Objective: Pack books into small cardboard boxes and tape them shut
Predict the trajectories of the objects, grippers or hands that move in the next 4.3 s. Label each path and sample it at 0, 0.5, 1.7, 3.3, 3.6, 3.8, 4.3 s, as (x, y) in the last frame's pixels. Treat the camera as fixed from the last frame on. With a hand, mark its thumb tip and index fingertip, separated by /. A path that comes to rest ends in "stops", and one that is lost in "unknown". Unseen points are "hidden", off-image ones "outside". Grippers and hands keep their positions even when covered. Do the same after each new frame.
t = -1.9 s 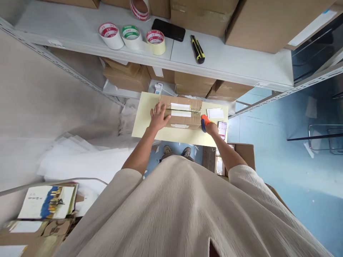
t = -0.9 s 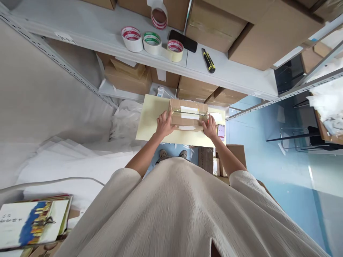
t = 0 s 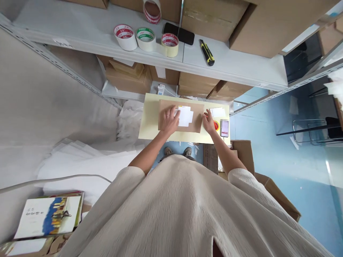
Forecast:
small cardboard box: (181, 116) (179, 108) (181, 111) stops
orange and blue tape dispenser: (215, 126) (212, 122) (227, 117) (213, 120) (225, 129) (225, 134) (217, 135)
left hand: (181, 122)/(178, 108) (188, 116)/(183, 104) (191, 117)/(186, 107) (199, 107)/(197, 99) (206, 109)/(207, 100) (207, 114)/(210, 107) unknown
right hand: (202, 114)/(205, 109) (208, 126)/(207, 124) (221, 120)/(220, 120) (210, 129)/(216, 123) (216, 134)/(222, 133) (215, 138)/(219, 136) (209, 138)/(209, 138)

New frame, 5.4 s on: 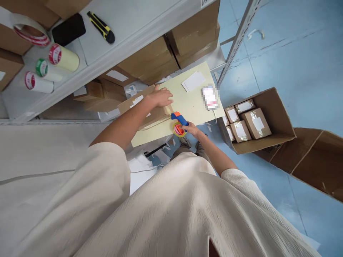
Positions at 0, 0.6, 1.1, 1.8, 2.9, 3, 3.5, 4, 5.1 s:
small cardboard box: (144, 109) (144, 110) (150, 106) (150, 106) (145, 100) (146, 100) (145, 105) (145, 106) (150, 98)
orange and blue tape dispenser: (180, 124) (180, 116) (184, 115) (187, 119) (184, 113) (184, 114) (184, 114) (184, 115) (188, 115)
left hand: (172, 104)/(173, 101) (171, 110)/(171, 95) (170, 90)/(161, 75) (171, 130)/(174, 113) (175, 106)/(169, 91) (175, 105)/(169, 89) (173, 91)/(164, 78) (169, 124)/(172, 106) (175, 91)/(165, 76)
right hand: (179, 128)/(182, 126) (178, 117)/(182, 118) (183, 119)/(186, 119) (187, 123)/(190, 121) (184, 116)/(186, 115) (184, 116)/(185, 115) (185, 117)/(186, 116) (185, 117)/(186, 116) (188, 116)/(188, 116)

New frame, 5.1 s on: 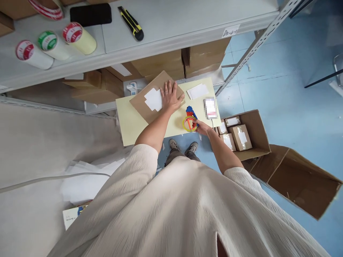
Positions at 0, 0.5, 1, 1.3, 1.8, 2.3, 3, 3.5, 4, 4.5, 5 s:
small cardboard box: (157, 99) (159, 99) (158, 99) (158, 99) (156, 95) (158, 97) (158, 100) (160, 100) (160, 99) (152, 103) (146, 108)
orange and blue tape dispenser: (190, 120) (190, 120) (188, 116) (186, 116) (183, 128) (186, 128) (185, 123) (184, 131) (190, 128) (196, 126) (199, 107)
left hand: (182, 96)/(175, 81) (175, 112)/(173, 92) (170, 115)/(168, 99) (172, 113)/(168, 97) (180, 100)/(172, 86) (176, 117)/(175, 99) (182, 108)/(175, 93) (181, 108)/(175, 93) (180, 109)/(175, 96) (174, 104)/(167, 93) (156, 111)/(160, 102)
right hand: (190, 121)/(190, 121) (190, 121)/(190, 121) (187, 119)/(189, 119) (185, 117)/(186, 119) (184, 129)/(187, 129) (187, 129)/(187, 128) (184, 124)/(185, 125) (184, 133)/(186, 132) unknown

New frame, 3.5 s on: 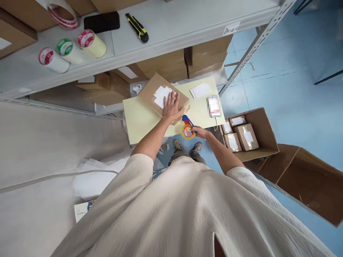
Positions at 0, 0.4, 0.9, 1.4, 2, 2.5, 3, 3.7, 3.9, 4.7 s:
small cardboard box: (163, 98) (164, 98) (157, 101) (153, 106) (152, 107) (153, 106) (155, 107) (154, 110) (157, 99) (156, 103)
orange and blue tape dispenser: (188, 128) (193, 126) (199, 123) (201, 104) (203, 33) (201, 6) (203, 2) stops
left hand: (185, 105)/(178, 91) (183, 107)/(178, 94) (178, 102)/(170, 92) (160, 109)/(164, 100) (161, 109)/(164, 101) (163, 108)/(164, 100) (143, 99)/(143, 90) (132, 98)/(123, 91) (132, 102)/(128, 99) (167, 102)/(170, 94)

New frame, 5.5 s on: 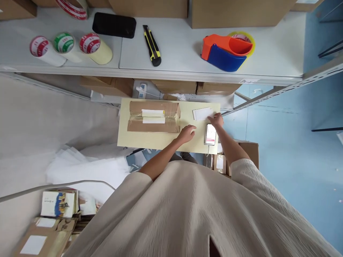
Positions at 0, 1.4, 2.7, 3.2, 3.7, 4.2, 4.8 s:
white shipping label: (203, 114) (196, 113) (189, 118) (197, 120) (174, 114) (154, 128) (133, 122)
left hand: (193, 132)/(197, 129) (189, 113)/(189, 116) (187, 119)/(188, 120) (192, 123)/(191, 127) (166, 119)/(167, 120) (143, 122)/(142, 124) (123, 121)/(128, 125)
right hand: (208, 117)/(214, 116) (202, 113)/(202, 114) (198, 112)/(200, 112) (204, 103)/(203, 112) (182, 112)/(184, 105) (143, 125)/(147, 124) (120, 127)/(130, 125)

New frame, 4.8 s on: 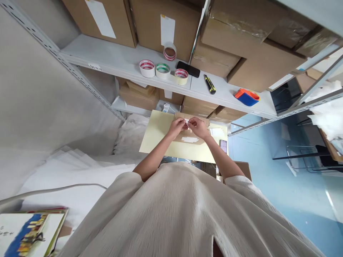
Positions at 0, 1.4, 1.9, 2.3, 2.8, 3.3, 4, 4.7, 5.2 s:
white shipping label: (186, 123) (178, 118) (169, 112) (164, 113) (180, 113) (193, 123) (192, 125) (191, 126) (194, 125)
label backing paper: hidden hidden (121, 121) (124, 129) hidden hidden hidden hidden hidden
left hand: (189, 118)/(185, 123) (172, 118)/(170, 122) (122, 130)/(122, 130) (128, 126)/(122, 124) (170, 114)/(168, 116) (185, 125)/(185, 121) (185, 126)/(188, 124) (187, 134)/(184, 122) (182, 129)/(178, 116)
right hand: (185, 122)/(188, 124) (184, 115)/(186, 120) (173, 107)/(178, 111) (168, 109)/(173, 112) (187, 117)/(189, 117) (201, 126)/(200, 126) (198, 128)/(197, 127) (196, 132)/(200, 124) (204, 130)/(207, 132)

